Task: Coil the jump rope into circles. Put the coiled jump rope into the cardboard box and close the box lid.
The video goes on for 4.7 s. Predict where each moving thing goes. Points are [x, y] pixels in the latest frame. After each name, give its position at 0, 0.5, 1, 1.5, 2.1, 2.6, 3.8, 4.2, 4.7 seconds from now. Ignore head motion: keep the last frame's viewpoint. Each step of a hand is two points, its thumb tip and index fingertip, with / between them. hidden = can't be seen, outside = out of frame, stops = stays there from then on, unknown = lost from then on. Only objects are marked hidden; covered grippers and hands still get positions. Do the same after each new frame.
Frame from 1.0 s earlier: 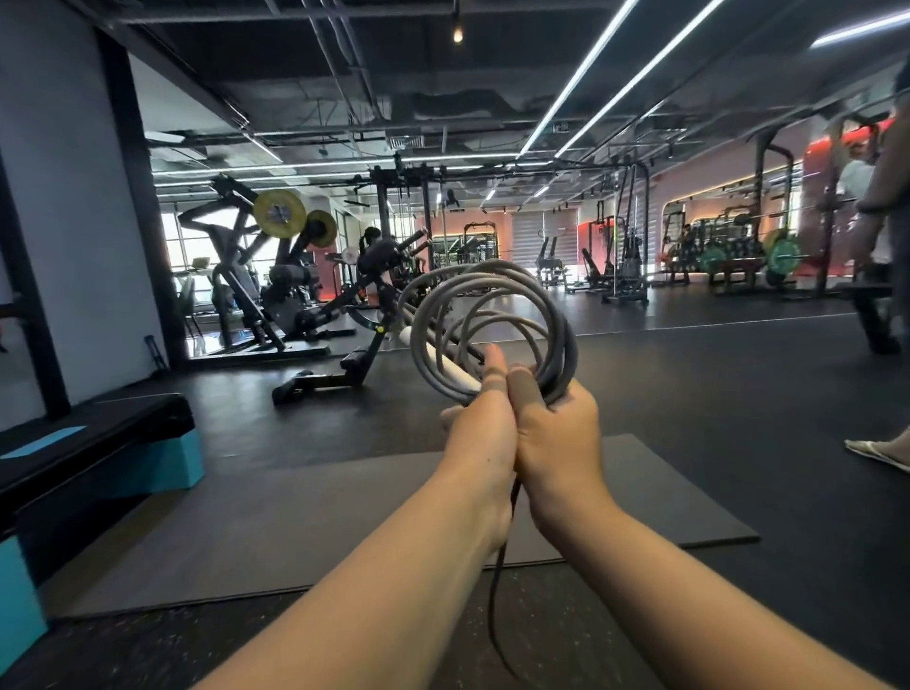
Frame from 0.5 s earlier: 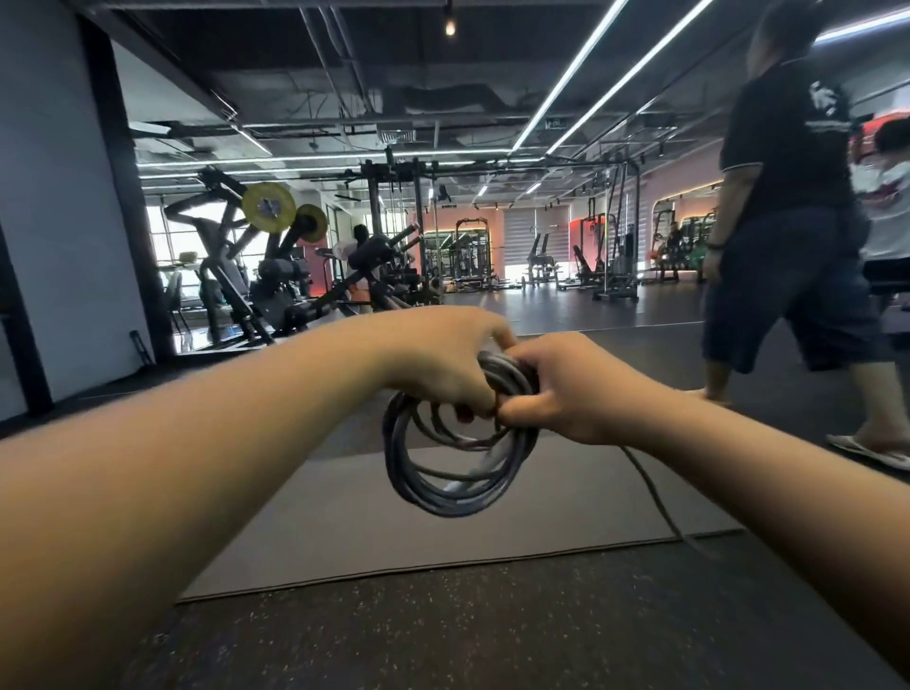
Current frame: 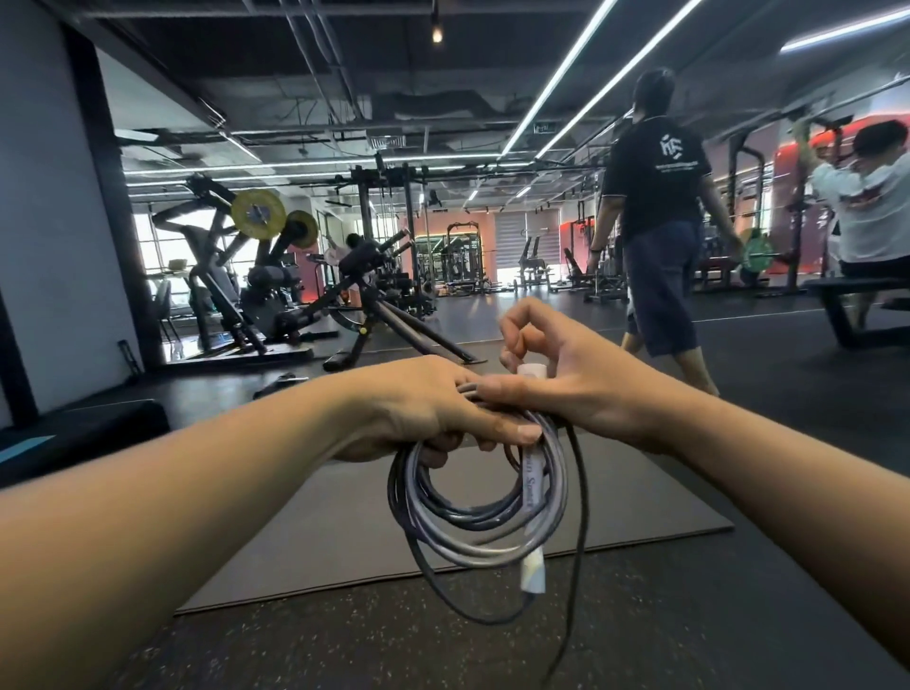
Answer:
gray jump rope with white handle: [479, 484] [469, 471] [457, 373] [475, 368] [469, 414] [443, 434] hidden hidden outside
left hand: [535, 445]/[521, 438] [525, 419]/[515, 416] [415, 313]/[413, 357] [474, 363]/[416, 397] [483, 402]/[482, 383] [411, 386]/[414, 400] unknown
right hand: [480, 389]/[505, 356] [478, 363]/[498, 362] [553, 346]/[492, 393] [497, 356]/[504, 375] [479, 387]/[484, 394] [446, 401]/[449, 417] unknown

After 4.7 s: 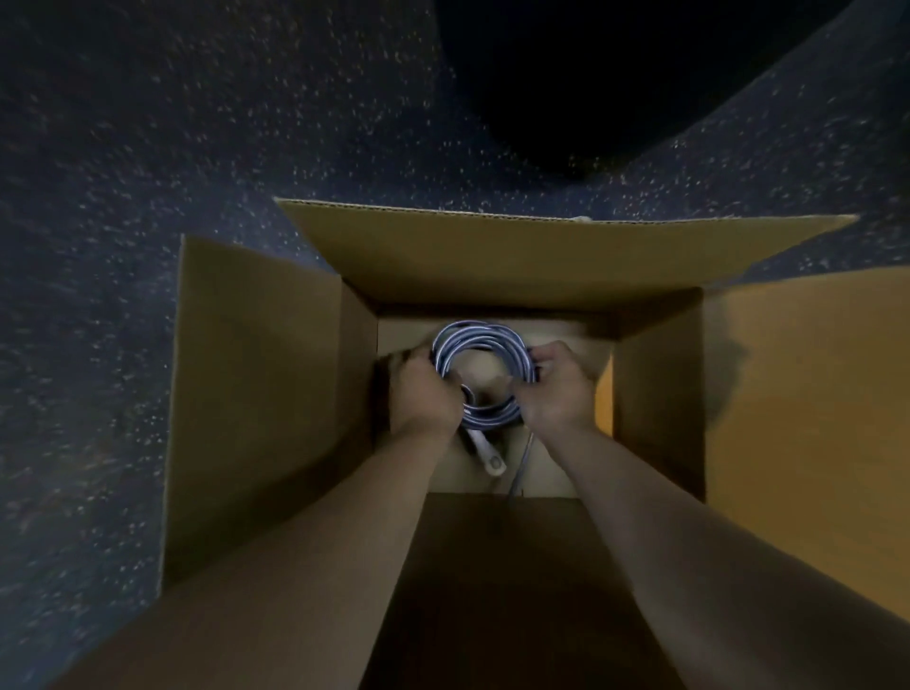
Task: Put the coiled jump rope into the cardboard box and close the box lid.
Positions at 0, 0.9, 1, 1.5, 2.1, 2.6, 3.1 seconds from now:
gray jump rope with white handle: [482, 374] [504, 377] [504, 377] [504, 377] [504, 377] hidden hidden
brown cardboard box: [495, 420] [495, 420] [520, 433] [516, 417] [520, 426] [520, 425] [513, 410]
left hand: [453, 376]/[441, 358] [276, 378]/[91, 322] [313, 373]/[219, 323] [417, 477]/[450, 377] [562, 673]/[528, 448] [499, 477]/[544, 305] [455, 431]/[479, 372]
right hand: [510, 384]/[518, 367] [811, 398]/outside [803, 422]/outside [589, 465]/[580, 374] [599, 422]/[583, 353] [597, 329]/[573, 287] [580, 456]/[540, 390]

